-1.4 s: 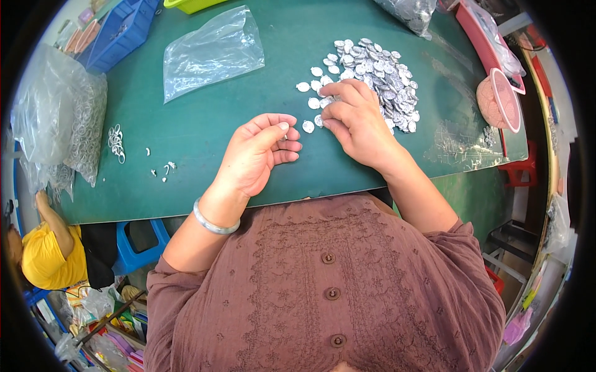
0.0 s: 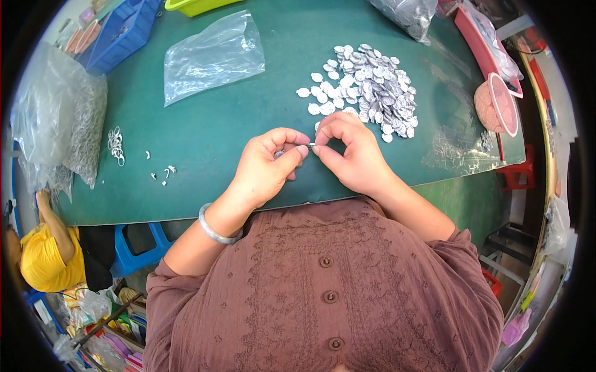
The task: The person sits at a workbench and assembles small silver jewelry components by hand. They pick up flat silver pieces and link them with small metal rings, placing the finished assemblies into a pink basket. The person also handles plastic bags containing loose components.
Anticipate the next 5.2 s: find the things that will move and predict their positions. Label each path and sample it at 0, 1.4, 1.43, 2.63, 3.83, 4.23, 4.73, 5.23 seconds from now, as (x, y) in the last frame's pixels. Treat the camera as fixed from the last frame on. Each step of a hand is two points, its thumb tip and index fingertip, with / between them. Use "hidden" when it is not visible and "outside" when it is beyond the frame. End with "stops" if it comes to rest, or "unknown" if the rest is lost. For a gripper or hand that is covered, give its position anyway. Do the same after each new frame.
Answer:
flat round silver charm: (311, 145) (313, 150) (313, 149) (301, 137) hidden hidden hidden hidden
left hand: (305, 149)/(307, 143) (304, 145)/(309, 150) (304, 145)/(309, 150) (290, 134)/(310, 132) (305, 139)/(303, 133) (303, 133)/(307, 134) (301, 131)/(307, 130) (281, 120)/(310, 125)
right hand: (322, 147)/(325, 144) (323, 148)/(320, 153) (323, 148)/(320, 153) (335, 137)/(336, 130) (325, 124)/(325, 122) (327, 126)/(321, 128) (325, 137)/(326, 128) (321, 140)/(323, 132)

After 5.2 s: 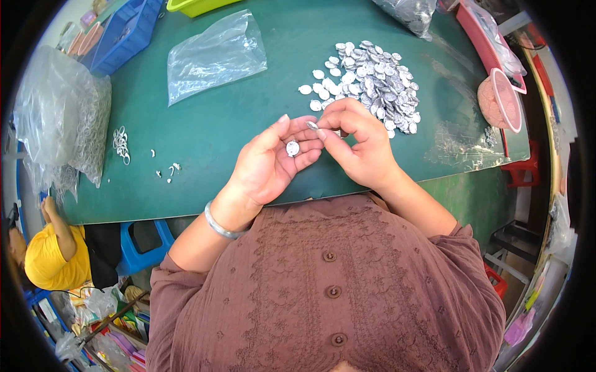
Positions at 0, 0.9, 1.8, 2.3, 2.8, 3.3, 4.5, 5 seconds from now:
bunch of flat silver charms: (292, 148) (293, 152) (294, 160) (293, 148) (293, 154) hidden (309, 164) (309, 167)
flat round silver charm: (313, 126) (311, 130) (309, 137) (318, 130) (319, 136) (317, 145) (335, 139) (332, 146)
left hand: (284, 116)/(312, 121) (284, 120)/(313, 121) (300, 126)/(316, 133) (292, 140)/(306, 120) (299, 141)/(310, 126) (312, 142)/(313, 144) (318, 139)/(328, 148) (323, 141)/(328, 150)
right hand: (323, 136)/(325, 129) (333, 132)/(329, 124) (321, 142)/(320, 135) (326, 135)/(327, 132) (328, 136)/(327, 137) (329, 139)/(325, 143) (346, 141)/(343, 138) (343, 151)/(341, 139)

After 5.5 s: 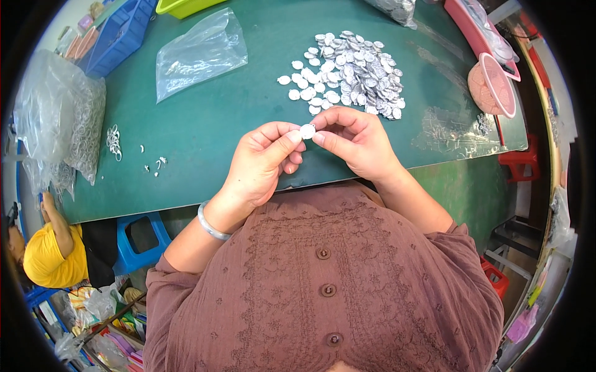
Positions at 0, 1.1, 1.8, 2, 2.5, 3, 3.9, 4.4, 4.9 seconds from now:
bunch of flat silver charms: hidden (280, 153) (275, 147) (276, 147) (282, 147) (281, 151) (271, 142) (276, 147) (280, 149)
flat round silver charm: (315, 110) (315, 110) (313, 108) (313, 108) (303, 114) (299, 123) (275, 127) (285, 128) (292, 130)
left hand: (296, 131)/(302, 134) (289, 128)/(299, 131) (281, 124)/(289, 128) (285, 125)/(293, 126) (291, 121)/(297, 121) (289, 122)/(298, 128) (274, 122)/(277, 130) (286, 126)/(288, 129) (289, 128)/(298, 128)
right hand: (317, 137)/(313, 127) (334, 118)/(333, 113) (325, 107)/(324, 102) (323, 106)/(323, 102) (315, 115)/(313, 116) (315, 127)/(312, 115) (323, 116)/(323, 109) (318, 117)/(319, 115) (321, 112)/(318, 110)

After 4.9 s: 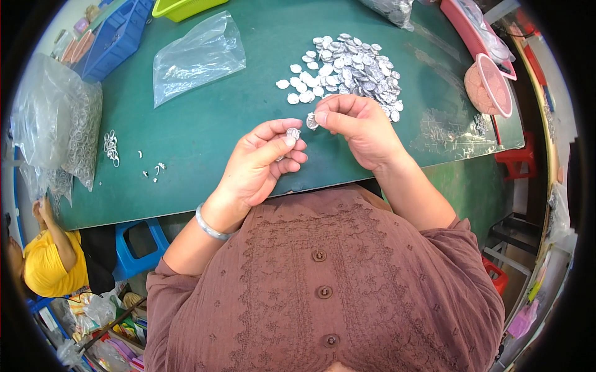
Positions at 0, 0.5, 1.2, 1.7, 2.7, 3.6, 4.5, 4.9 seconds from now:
bunch of flat silver charms: (280, 154) (285, 156) (283, 152) (281, 150) (294, 152) stops
flat round silver charm: (312, 121) (305, 135) (302, 135) hidden hidden hidden hidden hidden
flat round silver charm: hidden hidden (336, 120) (336, 119) (311, 133) (307, 131) hidden hidden
flat round silver charm: hidden hidden hidden hidden hidden hidden (325, 108) (312, 122)
left hand: (289, 132)/(298, 132) (291, 132)/(300, 134) (292, 133)/(299, 134) (285, 135)/(288, 132) (306, 126)/(308, 136) (299, 127)/(314, 121) (294, 125)/(305, 129) (302, 120)/(309, 126)
right hand: (321, 116)/(317, 115) (317, 141)/(316, 136) (345, 110)/(344, 104) (344, 122)/(345, 116) (322, 128)/(317, 126) (325, 135)/(324, 128) (338, 108)/(335, 102) (327, 128)/(324, 121)

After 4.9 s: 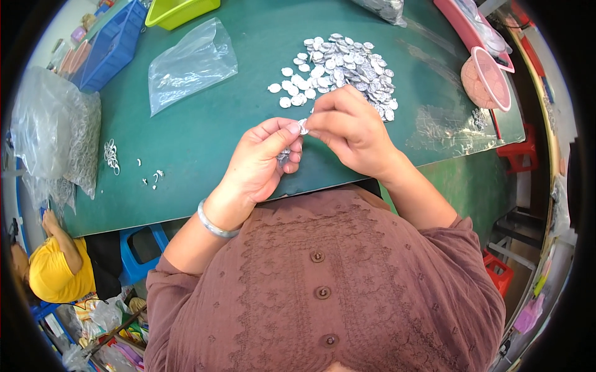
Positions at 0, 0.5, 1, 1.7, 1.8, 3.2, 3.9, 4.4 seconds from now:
bunch of flat silver charms: (283, 155) (283, 164) (280, 163) (277, 159) (278, 160) hidden (278, 181) (273, 174)
flat round silver charm: (304, 126) (304, 128) (297, 136) hidden hidden hidden hidden hidden
flat round silver charm: hidden hidden (317, 110) (314, 116) (314, 117) (307, 138) (296, 148) hidden
left hand: (293, 123)/(301, 129) (293, 130)/(302, 129) (290, 135)/(300, 134) (280, 137)/(289, 137) (282, 138)/(291, 140) (302, 147)/(306, 141) (288, 150)/(299, 151) (273, 145)/(283, 151)
right hand: (318, 131)/(315, 123) (316, 134)/(315, 127) (329, 114)/(328, 106) (327, 119)/(322, 109) (327, 119)/(319, 109) (319, 144)/(318, 139) (324, 140)/(323, 131) (335, 115)/(333, 108)

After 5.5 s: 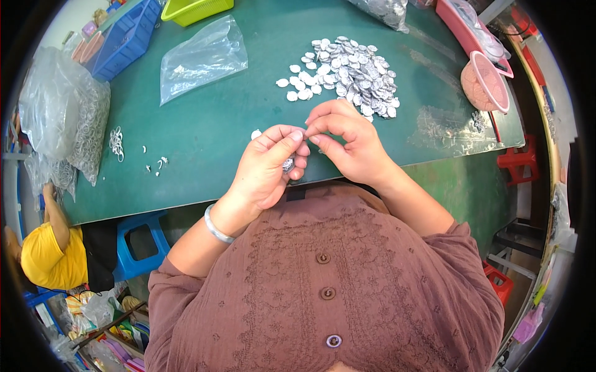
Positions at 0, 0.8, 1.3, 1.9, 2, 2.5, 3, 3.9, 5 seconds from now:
bunch of flat silver charms: (288, 165) (287, 160) (295, 169) (288, 167) (288, 165) (274, 152) (273, 145) (276, 146) (270, 151)
flat round silver charm: hidden (354, 153) (322, 140) (311, 137) (309, 136) (281, 138) hidden hidden hidden
flat round silver charm: hidden hidden hidden hidden hidden (304, 96) (300, 102) (294, 112) (282, 121)
left hand: (296, 132)/(303, 133) (297, 136)/(304, 133) (309, 140)/(315, 150) (301, 139)/(306, 141) (300, 138)/(305, 139) (279, 129)/(283, 128) (278, 121)/(287, 116) (282, 113)/(291, 124) (276, 125)/(279, 124)
right hand: (319, 134)/(315, 130) (361, 153)/(358, 145) (330, 143)/(330, 139) (322, 144)/(318, 136) (321, 144)/(317, 135) (315, 100)/(312, 91) (309, 103)/(307, 102) (302, 112)/(296, 112) (311, 109)/(305, 101)

